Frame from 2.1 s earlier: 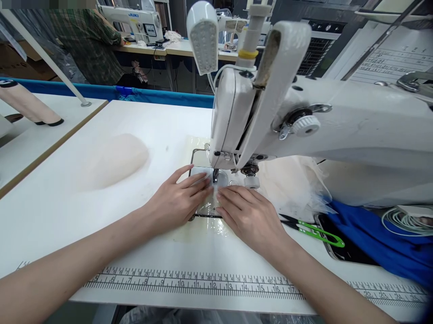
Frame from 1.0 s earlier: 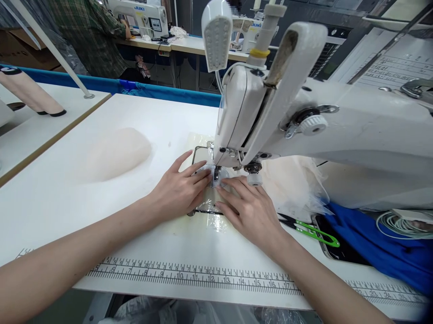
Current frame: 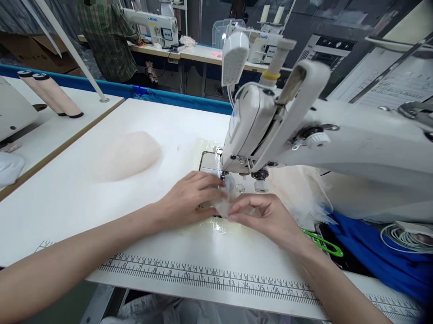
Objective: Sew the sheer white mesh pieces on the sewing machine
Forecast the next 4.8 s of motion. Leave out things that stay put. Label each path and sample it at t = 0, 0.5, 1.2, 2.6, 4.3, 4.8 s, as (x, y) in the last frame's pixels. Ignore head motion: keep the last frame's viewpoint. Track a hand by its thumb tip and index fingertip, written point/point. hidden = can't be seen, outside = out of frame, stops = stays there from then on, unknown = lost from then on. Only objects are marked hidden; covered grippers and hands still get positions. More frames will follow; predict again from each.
sheer white mesh piece: (226, 200) (224, 225) (225, 230) (105, 162) (131, 155) (131, 155)
left hand: (218, 205)/(224, 197) (220, 202)/(211, 205) (219, 270)/(228, 271) (80, 136)/(91, 123) unknown
right hand: (229, 210)/(227, 210) (236, 227)/(229, 218) (240, 218)/(226, 200) (131, 163)/(121, 144) (244, 210)/(226, 210) (306, 184)/(294, 177)

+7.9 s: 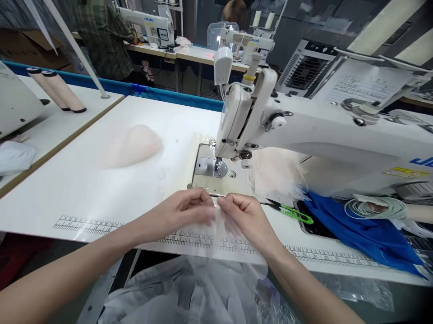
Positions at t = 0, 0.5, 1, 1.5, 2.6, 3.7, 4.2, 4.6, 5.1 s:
sheer white mesh piece: (218, 236) (206, 218) (212, 196) (210, 200) (210, 199) (211, 197) (216, 194) (219, 191) (219, 188)
left hand: (212, 208)/(213, 216) (217, 194)/(211, 197) (215, 182)/(209, 187) (212, 184)/(213, 185) (213, 183)/(209, 182) (210, 185)/(216, 181) (215, 196)/(217, 186) (217, 188)/(221, 178) (215, 186)/(219, 175)
right hand: (218, 197)/(228, 218) (219, 196)/(218, 200) (216, 181)/(220, 186) (220, 184)/(218, 186) (222, 185)/(214, 185) (219, 178)/(217, 183) (225, 181)/(217, 173) (230, 182)/(222, 174) (229, 182)/(224, 174)

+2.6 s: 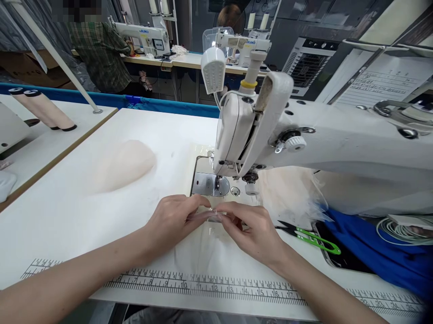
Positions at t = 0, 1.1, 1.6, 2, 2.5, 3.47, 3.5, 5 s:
sheer white mesh piece: (208, 234) (211, 224) (217, 221) (220, 217) (220, 212) (219, 208) (220, 208) (223, 197)
left hand: (212, 212)/(208, 210) (209, 209)/(216, 205) (215, 226)/(218, 210) (217, 214)/(222, 200) (215, 211)/(220, 196) (216, 207)/(219, 192) (216, 207)/(219, 192) (216, 200)/(205, 211)
right hand: (224, 214)/(214, 213) (220, 198)/(218, 204) (227, 203)/(218, 193) (233, 205)/(223, 193) (232, 203)/(226, 192) (233, 199)/(227, 188) (233, 200)/(227, 188) (233, 196)/(227, 195)

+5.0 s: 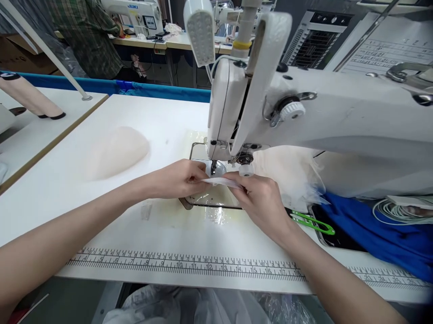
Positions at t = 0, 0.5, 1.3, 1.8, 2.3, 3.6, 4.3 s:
sheer white mesh piece: (218, 182) (216, 191) (214, 183) (213, 182) (218, 175) (212, 178) (212, 178)
left hand: (211, 184)/(200, 196) (205, 203)/(215, 198) (205, 189)/(216, 183) (203, 180)/(209, 182) (210, 173)/(213, 182) (206, 184)/(215, 179) (204, 182)/(212, 180)
right hand: (228, 180)/(222, 180) (225, 202)/(218, 204) (229, 188)/(218, 189) (225, 182)/(216, 182) (230, 172)/(221, 173) (224, 186)/(217, 186) (224, 185)/(217, 185)

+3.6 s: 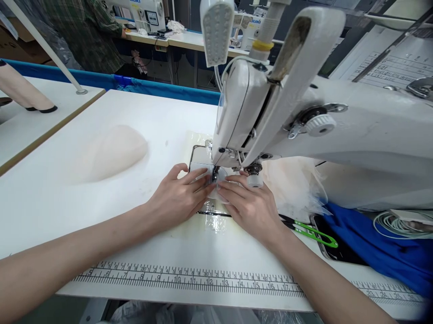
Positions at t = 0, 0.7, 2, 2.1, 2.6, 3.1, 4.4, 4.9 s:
sheer white mesh piece: (214, 184) (214, 185) (214, 181) (214, 181) (211, 190) (214, 192) (214, 196) (214, 198)
left hand: (208, 191)/(217, 185) (206, 190)/(214, 186) (207, 181)/(215, 177) (209, 184)/(214, 175) (206, 188)/(208, 187) (212, 199)/(216, 187) (210, 221)/(212, 201) (207, 206)/(214, 196)
right hand: (226, 193)/(219, 192) (226, 193)/(218, 192) (228, 186)/(218, 182) (229, 187)/(218, 182) (231, 198)/(214, 194) (230, 192)/(224, 194) (227, 198)/(219, 196) (228, 203)/(218, 205)

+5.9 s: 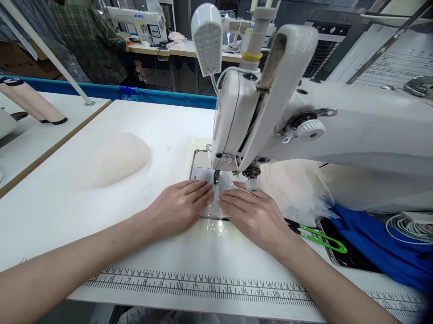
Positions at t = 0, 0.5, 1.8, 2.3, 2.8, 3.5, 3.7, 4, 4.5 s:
sheer white mesh piece: (215, 193) (215, 190) (214, 190) (213, 189) (213, 186) (214, 182) (214, 179) (212, 179) (208, 199)
left hand: (204, 206)/(214, 194) (205, 206)/(215, 195) (205, 192)/(214, 191) (206, 208)/(213, 199) (208, 205)/(214, 191) (211, 198)/(214, 184) (211, 196)/(214, 180) (207, 191)/(208, 176) (200, 200)/(197, 191)
right hand: (229, 203)/(219, 206) (225, 202)/(216, 199) (226, 196)/(219, 197) (232, 200)/(220, 202) (236, 197)/(218, 192) (233, 193)/(219, 188) (234, 193)/(221, 187) (238, 194)/(222, 188) (228, 197)/(220, 192)

